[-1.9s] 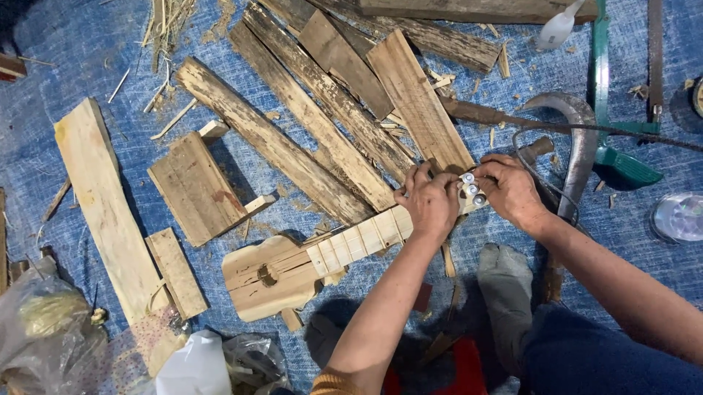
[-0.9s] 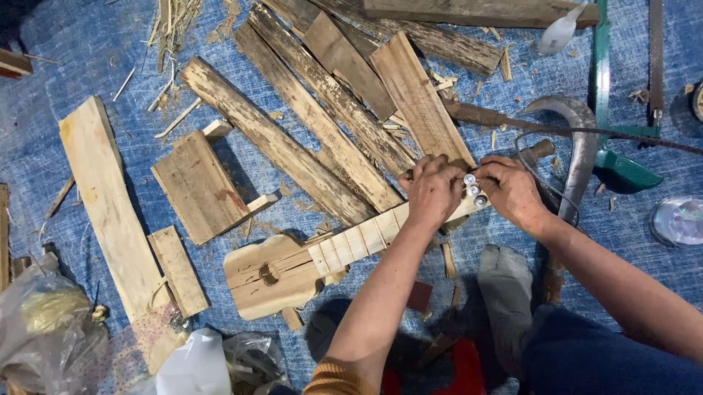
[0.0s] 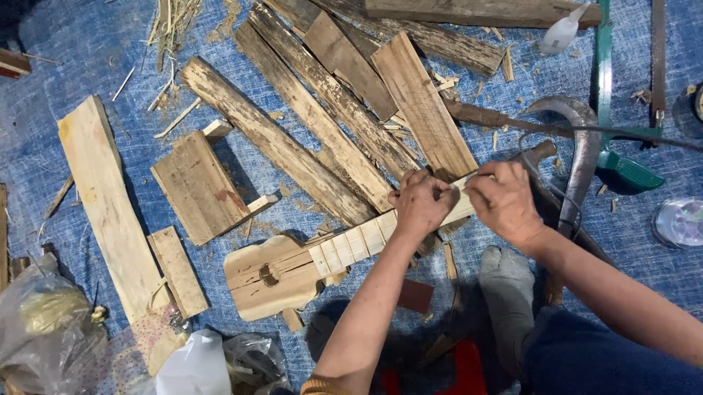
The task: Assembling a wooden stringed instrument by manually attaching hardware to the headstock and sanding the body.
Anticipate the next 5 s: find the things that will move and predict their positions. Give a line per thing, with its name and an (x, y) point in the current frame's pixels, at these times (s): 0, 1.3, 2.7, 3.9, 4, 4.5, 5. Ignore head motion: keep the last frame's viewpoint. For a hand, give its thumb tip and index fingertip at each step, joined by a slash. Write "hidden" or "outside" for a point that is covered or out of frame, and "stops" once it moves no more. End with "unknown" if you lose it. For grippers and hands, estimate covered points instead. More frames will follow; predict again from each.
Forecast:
left hand: (445, 194)/(446, 190) (434, 186)/(433, 176) (468, 217)/(464, 205) (456, 207)/(460, 207) (456, 208)/(458, 209) (455, 207)/(453, 210) (447, 204)/(446, 201)
right hand: (470, 188)/(470, 184) (493, 174)/(486, 163) (498, 194)/(487, 184) stops

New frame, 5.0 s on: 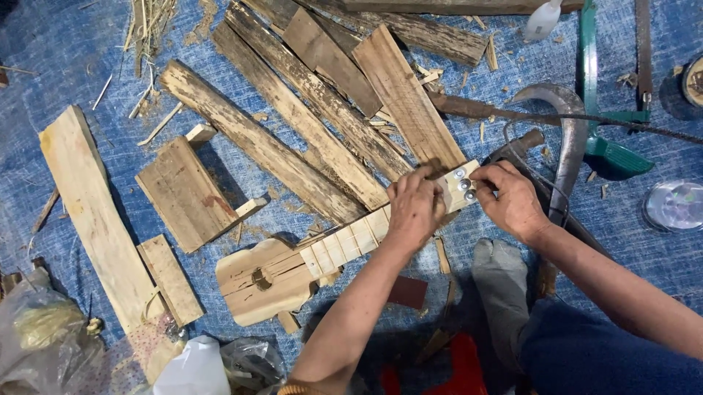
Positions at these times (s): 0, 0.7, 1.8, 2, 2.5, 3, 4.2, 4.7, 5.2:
left hand: (438, 198)/(437, 194) (419, 189)/(422, 182) (434, 177)/(436, 177) (436, 174)/(436, 174) (440, 175)/(444, 175) (439, 174)/(443, 174) (440, 178)/(443, 179) (448, 181)/(451, 180) (444, 176)/(447, 173)
right hand: (485, 184)/(473, 174) (478, 189)/(467, 178) (489, 167)/(475, 155) (489, 167)/(476, 154) (488, 169)/(475, 157) stops

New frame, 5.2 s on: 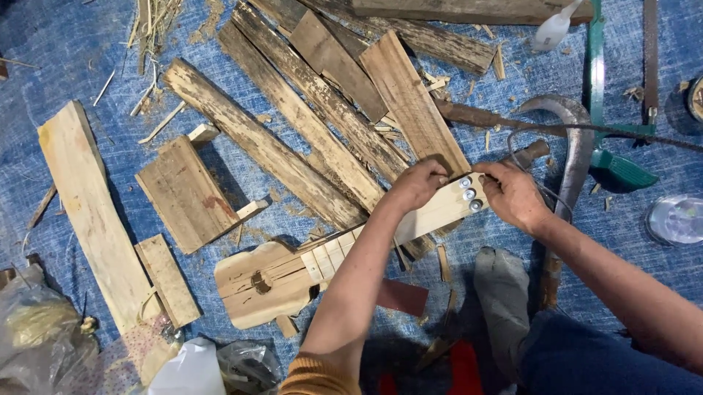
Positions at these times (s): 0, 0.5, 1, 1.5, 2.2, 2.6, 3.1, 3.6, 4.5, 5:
left hand: (445, 180)/(448, 177) (452, 208)/(449, 206) (450, 210)/(449, 210) (451, 209)/(446, 208) (454, 212)/(453, 204) (445, 213)/(447, 205) (446, 208)/(444, 207) stops
right hand: (488, 179)/(475, 166) (491, 186)/(482, 172) (493, 187)/(484, 174) (491, 188)/(482, 174) (491, 188)/(483, 175) (491, 187)/(483, 175) (491, 189)/(482, 177) (458, 209)/(460, 202) (472, 199)/(472, 198) (449, 212)/(455, 202)

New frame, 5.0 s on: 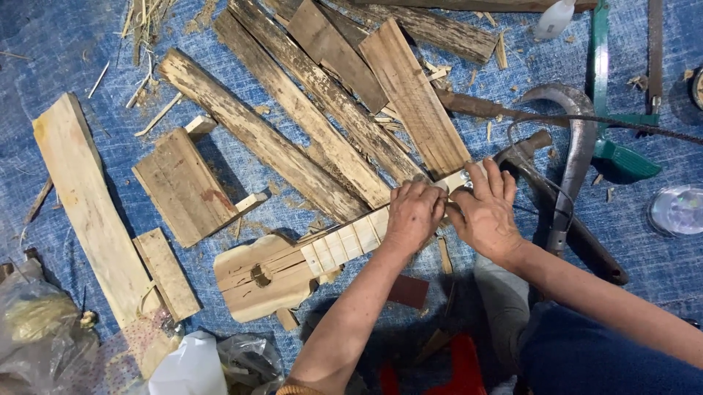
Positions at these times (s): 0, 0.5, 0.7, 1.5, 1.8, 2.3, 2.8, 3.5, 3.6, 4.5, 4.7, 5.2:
right hand: (449, 206)/(456, 197) (480, 182)/(481, 185) (490, 170)/(492, 170) (475, 191)/(471, 191) (483, 167)/(478, 170) (485, 173)/(483, 178) (482, 192)/(481, 196) (475, 207)/(472, 208) (470, 216)/(466, 214) (481, 186)/(473, 187) (492, 176)/(488, 180) (466, 205)/(463, 203)

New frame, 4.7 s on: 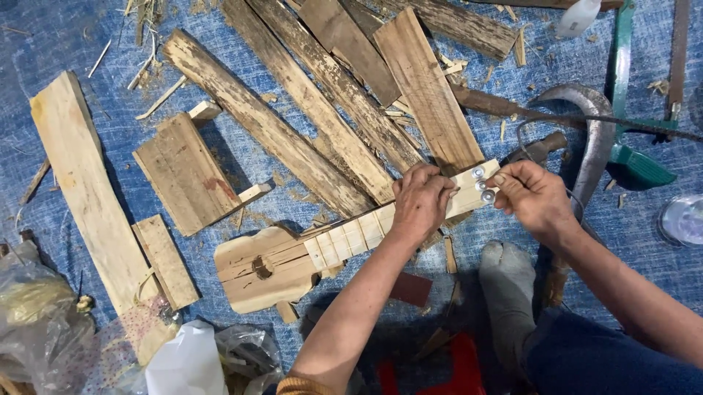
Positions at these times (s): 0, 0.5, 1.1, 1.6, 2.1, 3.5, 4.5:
left hand: (455, 190)/(451, 185) (456, 190)/(457, 185) (461, 208)/(464, 200) (456, 193)/(455, 192) (448, 193)/(446, 191) (437, 190)/(436, 186) (437, 188)/(432, 186)
right hand: (501, 176)/(497, 180) (473, 204)/(469, 203) (461, 216)/(458, 213) (493, 187)/(489, 181) (484, 186)/(478, 177) (457, 171)/(445, 178) (459, 165)/(443, 177)

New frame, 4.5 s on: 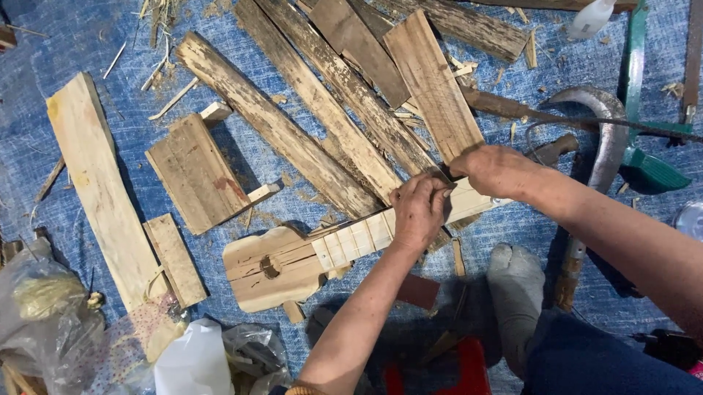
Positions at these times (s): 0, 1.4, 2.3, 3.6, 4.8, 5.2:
left hand: (448, 191)/(443, 188) (452, 197)/(448, 193) (466, 186)/(470, 171) (473, 183)/(475, 169) (473, 198)/(475, 190) (472, 194)/(471, 195)
right hand: (472, 168)/(455, 179) (470, 166)/(458, 171) (489, 178)/(488, 157) (492, 178)/(488, 160) (498, 174)/(487, 161) (499, 174)/(488, 161)

